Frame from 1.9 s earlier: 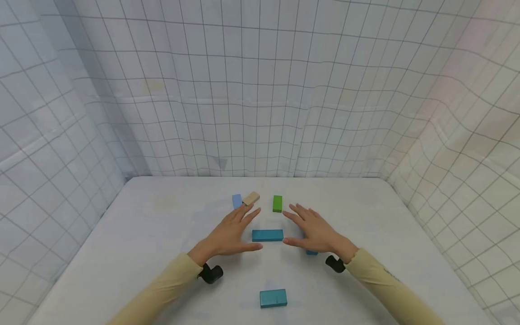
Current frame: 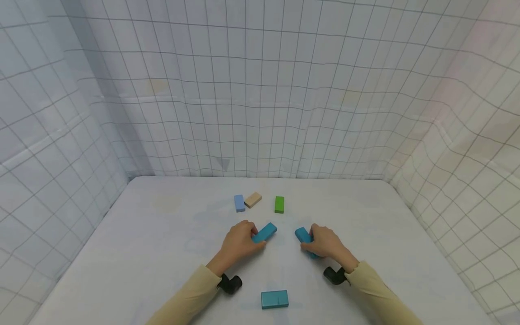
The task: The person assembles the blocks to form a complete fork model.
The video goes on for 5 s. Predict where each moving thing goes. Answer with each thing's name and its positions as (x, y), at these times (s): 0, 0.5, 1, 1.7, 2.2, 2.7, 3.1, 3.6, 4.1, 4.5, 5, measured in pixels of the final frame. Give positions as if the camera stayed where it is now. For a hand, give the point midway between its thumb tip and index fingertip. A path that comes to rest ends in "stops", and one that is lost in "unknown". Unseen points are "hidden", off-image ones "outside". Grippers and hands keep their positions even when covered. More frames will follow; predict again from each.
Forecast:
long blue block: (264, 234) (260, 242) (265, 243) stops
long blue block: (307, 242) (302, 238) (300, 231) (275, 217) (271, 221) (268, 222) stops
left hand: (253, 240) (251, 248) (257, 246) (258, 244) (258, 243) (258, 243) (259, 243) (258, 240) (263, 244) stops
right hand: (298, 242) (291, 239) (289, 233) (271, 221) (266, 221) (264, 222) (265, 224) (265, 224) (264, 224) (264, 224) (274, 200)

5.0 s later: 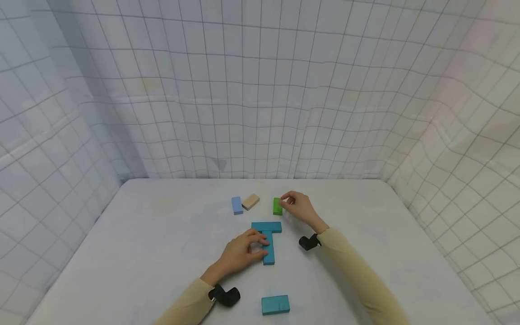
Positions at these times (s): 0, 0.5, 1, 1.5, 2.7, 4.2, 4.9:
teal rectangular block: (275, 304) (275, 304) (275, 304) (275, 304) (274, 304) (291, 283) (273, 282)
right hand: (272, 202) (270, 203) (271, 207) (272, 208) (264, 307) (280, 284) (265, 284)

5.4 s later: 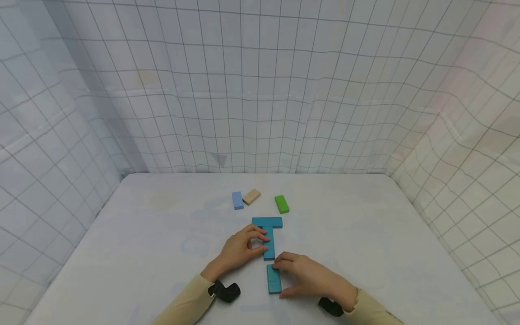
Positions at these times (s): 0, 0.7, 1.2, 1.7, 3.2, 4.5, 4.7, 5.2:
right hand: (266, 282) (265, 278) (264, 278) (264, 278) (264, 278) (279, 206) (276, 207) (274, 210)

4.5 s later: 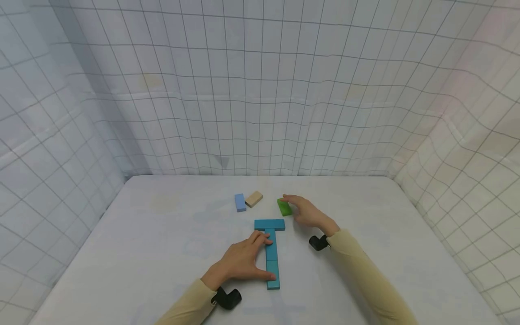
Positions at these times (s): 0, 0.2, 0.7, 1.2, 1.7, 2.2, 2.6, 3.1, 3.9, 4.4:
right hand: (282, 208) (279, 209) (277, 211) (278, 213) (274, 212) (274, 214) (274, 214) (274, 214) (265, 200) (246, 201)

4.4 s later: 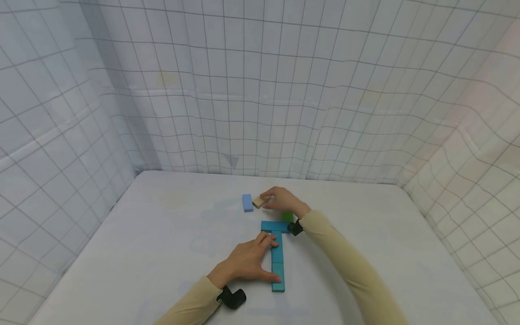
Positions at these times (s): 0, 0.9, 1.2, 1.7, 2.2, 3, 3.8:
small beige wooden block: (261, 200) (260, 201) (260, 200) (261, 199) (265, 201) (273, 207) (275, 211)
right hand: (254, 201) (249, 203) (251, 203) (253, 202) (259, 202) (263, 204) (264, 207)

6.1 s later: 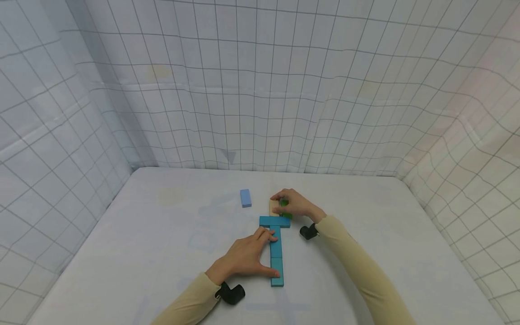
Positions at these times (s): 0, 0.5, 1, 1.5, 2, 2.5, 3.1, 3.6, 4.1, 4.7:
left hand: (271, 256) (271, 256) (271, 255) (271, 255) (271, 255) (272, 255) (272, 256) (272, 255) (273, 255) (239, 199)
right hand: (264, 205) (269, 208) (269, 218) stops

